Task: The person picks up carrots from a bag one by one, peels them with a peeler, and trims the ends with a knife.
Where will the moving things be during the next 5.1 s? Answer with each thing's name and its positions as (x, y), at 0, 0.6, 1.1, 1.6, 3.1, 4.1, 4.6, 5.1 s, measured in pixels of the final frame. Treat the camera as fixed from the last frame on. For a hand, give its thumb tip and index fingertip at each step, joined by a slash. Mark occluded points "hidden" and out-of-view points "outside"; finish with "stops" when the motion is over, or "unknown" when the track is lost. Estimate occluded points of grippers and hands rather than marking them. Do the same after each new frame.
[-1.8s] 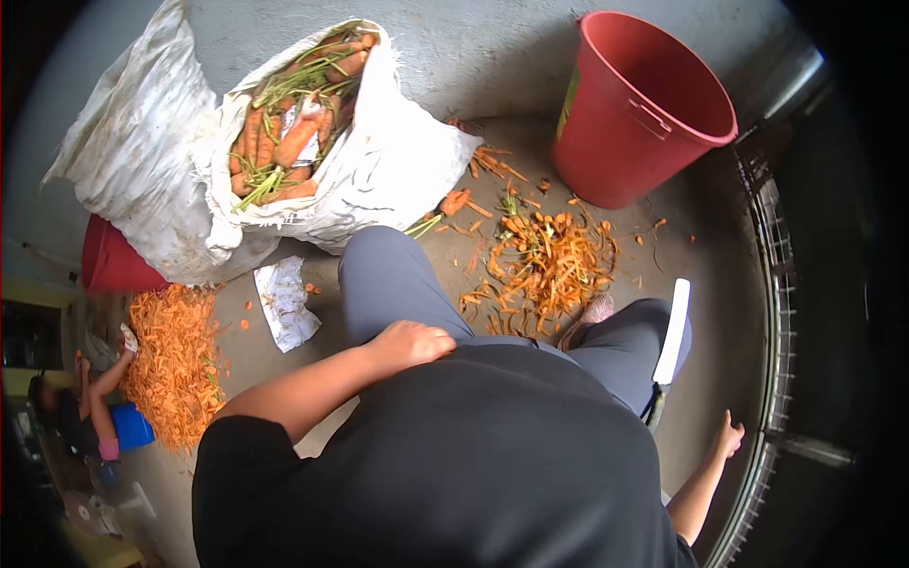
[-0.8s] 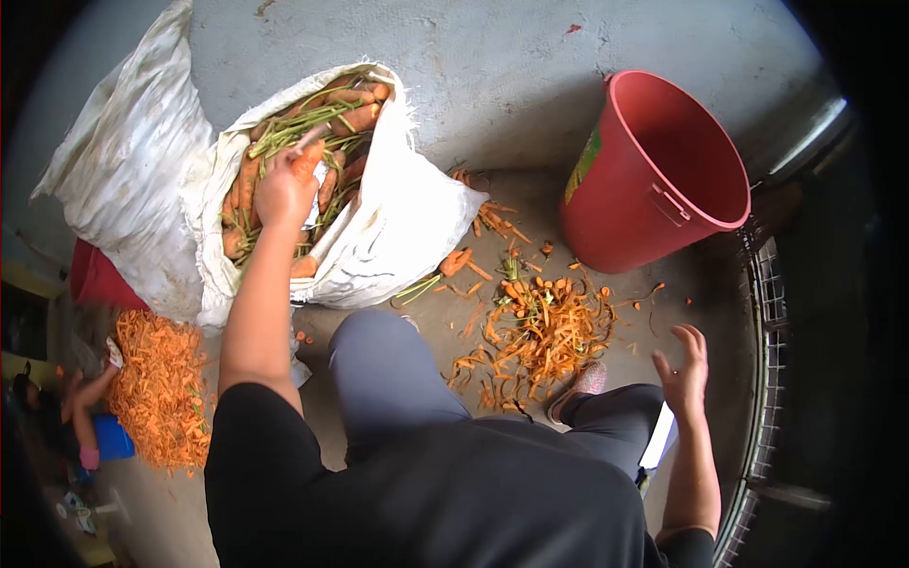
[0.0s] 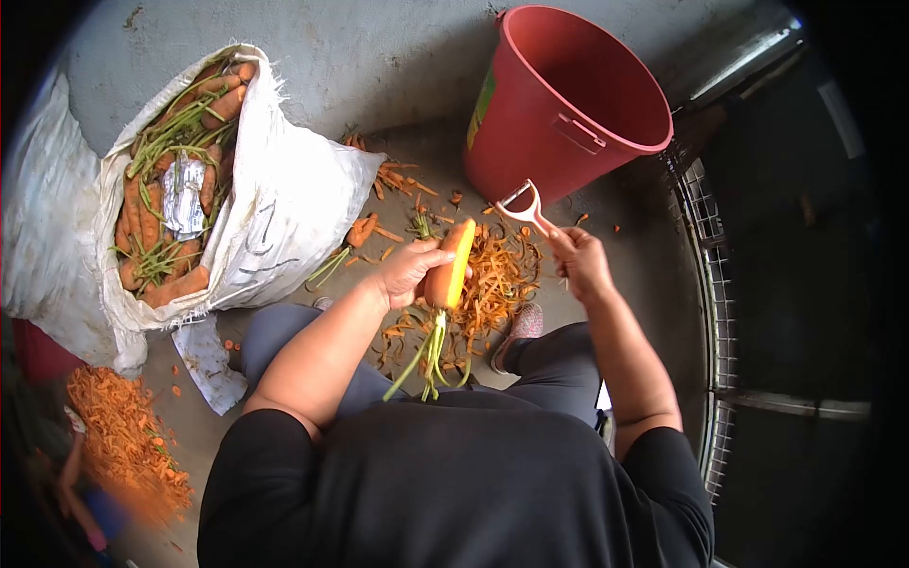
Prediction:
carrot with long green stems: (450, 264) (443, 249) (441, 271) (444, 271) hidden (448, 259) (446, 268) (453, 238)
pink Y-shaped peeler: (528, 212) (515, 211) (480, 247) (495, 248) (300, 338) (462, 263) (501, 239) (550, 220)
left hand: (453, 251)/(466, 250) (437, 224)/(464, 240) (441, 241)/(466, 254) (444, 240)/(469, 251) (480, 325)/(489, 306) (429, 240)/(453, 252) (448, 241)/(466, 263) (462, 261)/(454, 223)
right hand: (551, 233)/(549, 237) (543, 198)/(539, 187) (501, 209)/(499, 216) (514, 211)/(513, 215) (294, 361)/(287, 359) (487, 222)/(487, 228) (530, 204)/(534, 214) (586, 206)/(582, 214)

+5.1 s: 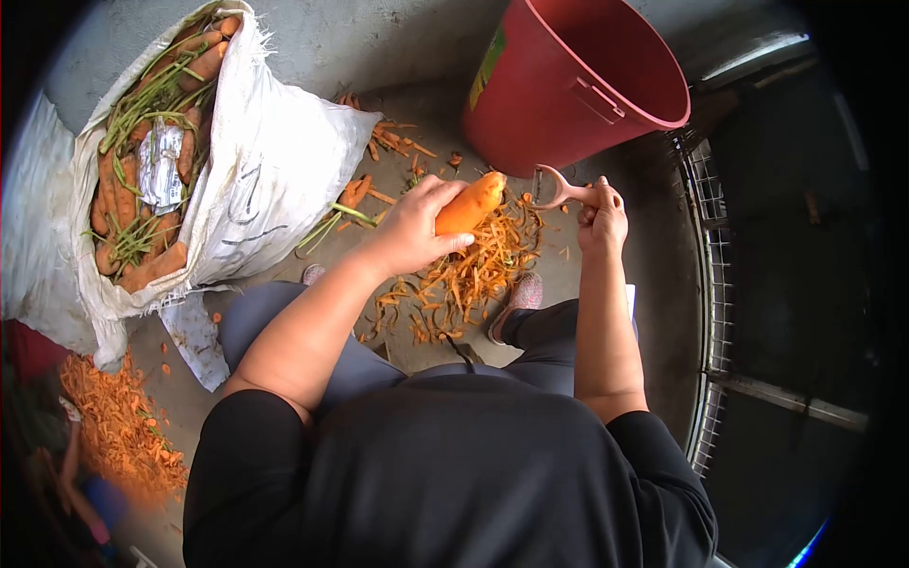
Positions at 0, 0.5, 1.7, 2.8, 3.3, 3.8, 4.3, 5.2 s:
carrot with long green stems: (467, 207) (453, 238) (456, 242) (464, 247) (460, 257) (460, 260) (461, 257) (470, 252)
pink Y-shaped peeler: (565, 190) (507, 198) (533, 193) (496, 240) (496, 236) (472, 260) (542, 204) (483, 261)
large black-handled knife: (629, 305) (629, 305) (629, 305) (629, 305) (629, 305) (629, 305) (629, 305) (619, 346)
left hand: (473, 233)/(464, 189) (450, 208)/(468, 234) (453, 214)/(472, 241) (461, 220)/(477, 241) (462, 227)/(477, 247) (463, 228)/(481, 248) (458, 234)/(474, 250) (472, 270)/(490, 252)
right hand: (606, 178)/(601, 187) (530, 160)/(530, 163) (563, 162)/(567, 170) (518, 191)/(520, 197) (513, 190)/(515, 196) (480, 217)/(489, 224) (571, 167)/(571, 174) (610, 362)/(636, 362)

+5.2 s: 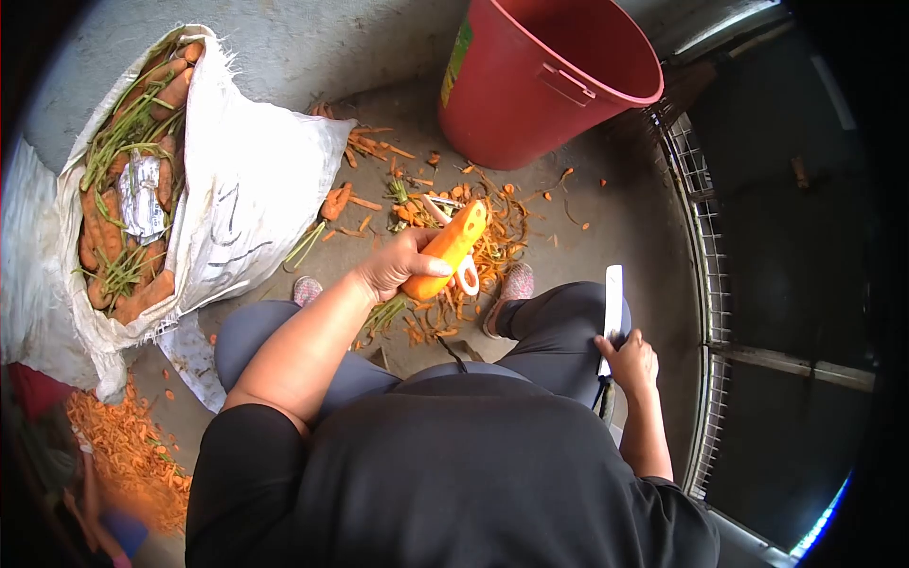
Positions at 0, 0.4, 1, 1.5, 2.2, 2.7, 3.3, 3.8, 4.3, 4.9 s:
carrot with long green stems: (446, 250) (444, 248) (435, 250) (423, 228) (413, 223) (442, 197) (441, 230) (439, 242) (434, 238) (418, 215)
pink Y-shaped peeler: (460, 258) (464, 263) (430, 227) (445, 242) (413, 238) (392, 236) (416, 187) (419, 215) (419, 214) (378, 185)
large black-handled knife: (611, 329) (642, 338) (496, 196) (495, 216) (386, 230) (494, 170) (470, 197) (438, 191) (421, 187) (434, 234)
left hand: (448, 268)/(467, 248) (440, 256)/(469, 250) (447, 262)/(449, 265) (435, 212)/(444, 229) (416, 196)/(430, 217) (423, 191)/(405, 219) (428, 247)/(426, 228) (424, 270)/(423, 266) (433, 272)/(426, 266) (399, 228)/(391, 221)
right hand: (604, 346)/(630, 343) (641, 330)/(632, 340) (520, 259)/(536, 259) (496, 245)/(499, 247) (429, 257)/(451, 255) (499, 189)/(487, 202) (462, 255)/(473, 216) (448, 253)/(479, 228) (445, 232)/(455, 222) (445, 202)/(438, 240)

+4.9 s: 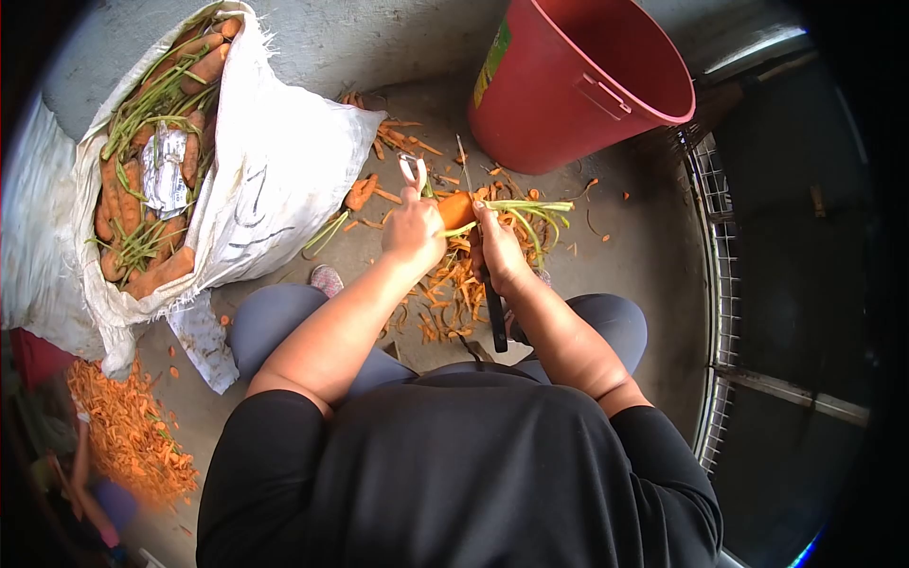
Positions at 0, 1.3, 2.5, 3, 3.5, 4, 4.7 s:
carrot with long green stems: (452, 213) (563, 117) hidden hidden hidden hidden hidden
pink Y-shaped peeler: (413, 179) (422, 139) (110, 173) (108, 193) (490, 249) (412, 193) (574, 213)
large black-handled knife: (479, 234) (586, 154) (657, 342) stops
thick carrot with pale stalks: (131, 195) (131, 195) (134, 180) (143, 187) (438, 174) (444, 190) (461, 202)
left hand: (431, 224)/(424, 217) (455, 191)/(424, 196) (135, 175)/(105, 174) (153, 187)/(137, 169) (451, 227)/(479, 203) (465, 214)/(455, 201) (464, 219)/(461, 207)
right hand: (481, 202)/(470, 240) (604, 94)/(582, 102) (602, 336)/(632, 306) (544, 325)/(550, 306) (494, 255)/(470, 230) (457, 247)/(491, 201) (601, 180)/(587, 176)

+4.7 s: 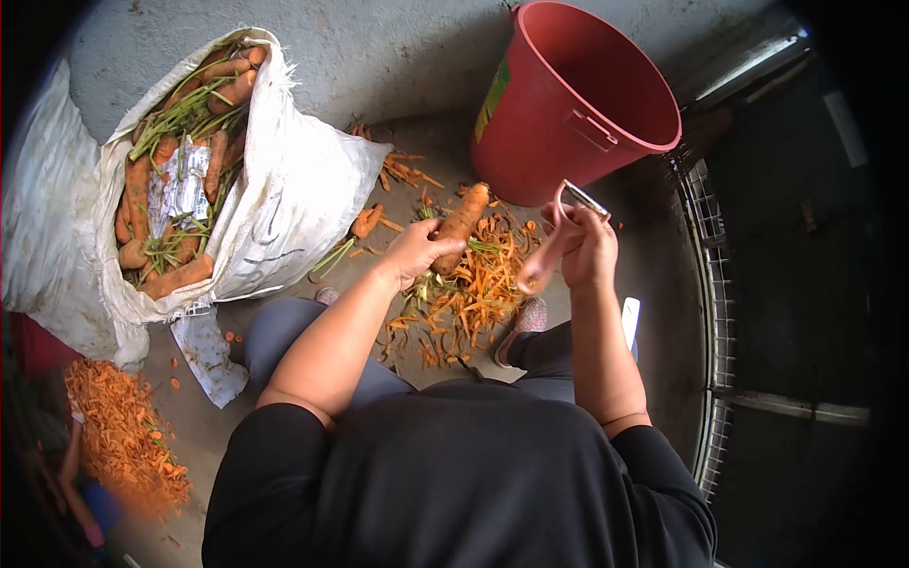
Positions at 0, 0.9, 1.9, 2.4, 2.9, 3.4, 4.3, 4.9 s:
pink Y-shaped peeler: (560, 236) (544, 230) (581, 207) (511, 219) (490, 254) (558, 210) (492, 262) (515, 226)
thick carrot with pale stalks: (460, 229) (457, 216) (481, 238) (476, 251) (478, 245) (474, 231) (481, 258) (478, 266)
left hand: (463, 243)/(460, 233) (451, 221)/(460, 215) (457, 227)/(483, 236) (461, 233)/(484, 254) (462, 225)/(484, 241) (480, 241)/(481, 229) (473, 237)/(488, 258) (473, 246)/(486, 265)
right hand: (583, 205)/(571, 203) (551, 259)/(554, 238) (598, 184)/(609, 190) (532, 177)/(534, 183) (506, 208)/(511, 213) (590, 181)/(591, 193) (503, 215)/(508, 222) (532, 185)/(535, 191)

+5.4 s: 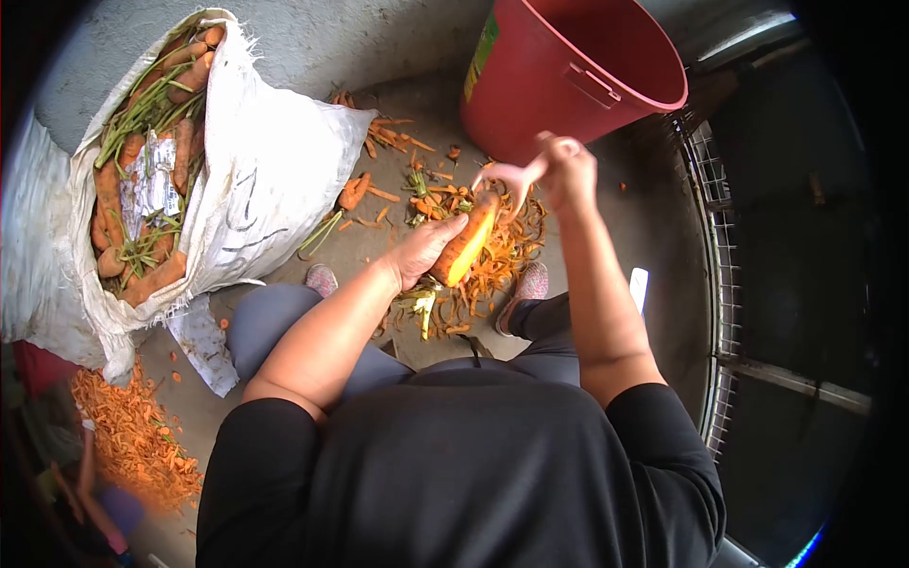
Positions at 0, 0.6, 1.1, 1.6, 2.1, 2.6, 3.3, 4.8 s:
pink Y-shaped peeler: (523, 176) (560, 152) (503, 222) (540, 170) (549, 162) (555, 151) (542, 166) (521, 194)
thick carrot with pale stalks: (466, 241) (470, 241) (456, 215) (460, 224) (463, 227) (469, 232) (462, 234) (457, 238)
left hand: (463, 217)/(481, 239) (471, 222)/(485, 224) (446, 193)/(462, 199) (456, 206)/(474, 218) (458, 202)/(474, 214) (472, 219)/(481, 213) (453, 208)/(479, 231) (450, 206)/(479, 226)
right hand: (544, 135)/(546, 143) (589, 124)/(594, 135) (519, 162)/(527, 174) (569, 133)/(569, 140) (579, 130)/(583, 142) (587, 122)/(592, 134) (570, 134)/(571, 138) (551, 145)/(556, 162)

